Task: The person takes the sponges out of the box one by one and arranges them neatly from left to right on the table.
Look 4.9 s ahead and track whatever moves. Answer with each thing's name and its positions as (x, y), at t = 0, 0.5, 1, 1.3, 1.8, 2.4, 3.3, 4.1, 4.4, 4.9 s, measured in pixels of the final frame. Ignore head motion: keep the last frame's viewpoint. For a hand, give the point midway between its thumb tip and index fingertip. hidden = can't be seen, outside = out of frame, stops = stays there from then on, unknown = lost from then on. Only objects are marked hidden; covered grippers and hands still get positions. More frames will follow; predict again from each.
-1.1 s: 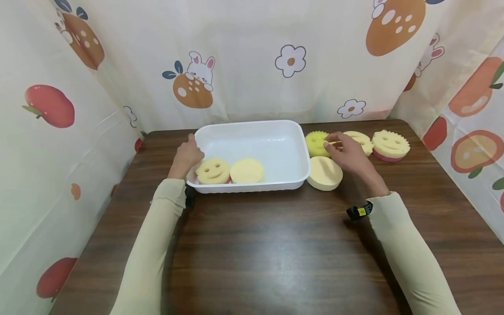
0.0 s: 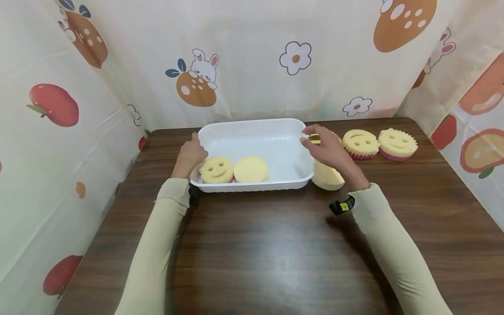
right hand: (304, 136) (298, 137) (289, 137) (284, 140) (277, 142) (269, 145) (262, 149) (259, 155) (258, 157) (257, 161)

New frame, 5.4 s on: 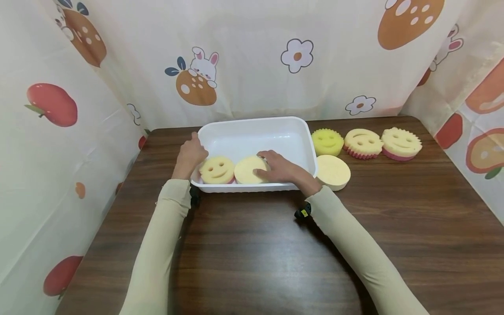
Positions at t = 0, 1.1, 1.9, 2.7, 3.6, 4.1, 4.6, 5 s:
plain round pale yellow sponge: (251, 170) (251, 170) (250, 170) (252, 169) (257, 162) (261, 159) (265, 156) (272, 154)
right hand: (257, 164) (255, 164) (255, 164) (257, 161) (262, 154) (266, 150) (272, 145) (280, 144)

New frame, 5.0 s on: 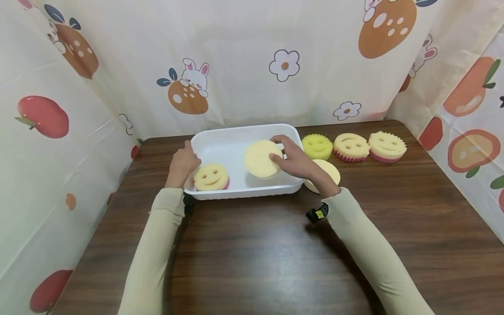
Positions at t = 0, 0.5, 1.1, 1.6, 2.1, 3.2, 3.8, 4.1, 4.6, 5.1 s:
plain round pale yellow sponge: (263, 158) (273, 156) (287, 155) (301, 153) (315, 151) (346, 156) (352, 159) (355, 160) (358, 164) (360, 168)
right hand: (271, 149) (281, 145) (296, 142) (311, 140) (327, 139) (361, 144) (369, 146) (373, 148) (376, 152) (377, 155)

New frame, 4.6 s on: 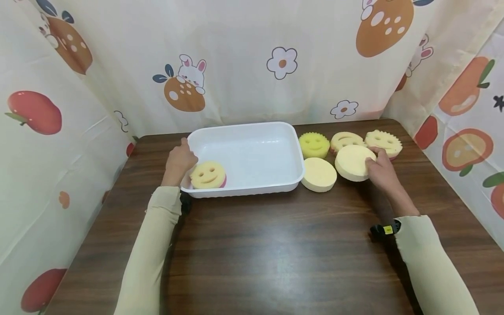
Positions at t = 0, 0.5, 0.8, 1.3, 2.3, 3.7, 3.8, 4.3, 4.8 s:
plain round pale yellow sponge: (355, 163) (357, 166) (356, 169) (355, 173) stops
right hand: (372, 150) (374, 153) (372, 156) (371, 159) (368, 158) (355, 147) (354, 146) (346, 141) (339, 136)

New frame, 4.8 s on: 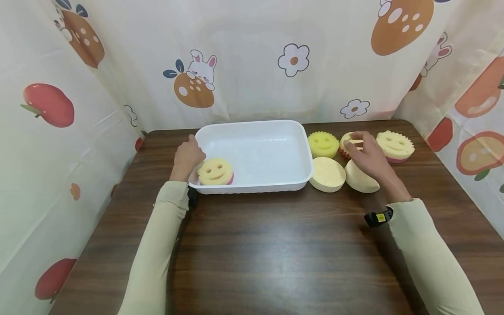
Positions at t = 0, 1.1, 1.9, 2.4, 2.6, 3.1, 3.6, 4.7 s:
right hand: (350, 136) (329, 131) (314, 129) (301, 128) (295, 128) (281, 129) (269, 132) (248, 138)

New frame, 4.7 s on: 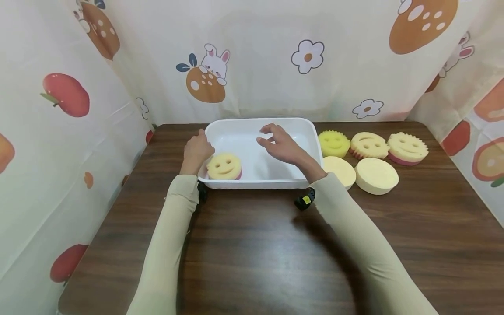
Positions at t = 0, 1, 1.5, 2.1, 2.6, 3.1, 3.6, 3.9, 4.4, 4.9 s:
right hand: (259, 135) (238, 147) (234, 150) (231, 151) (228, 154) (226, 156) (227, 158) stops

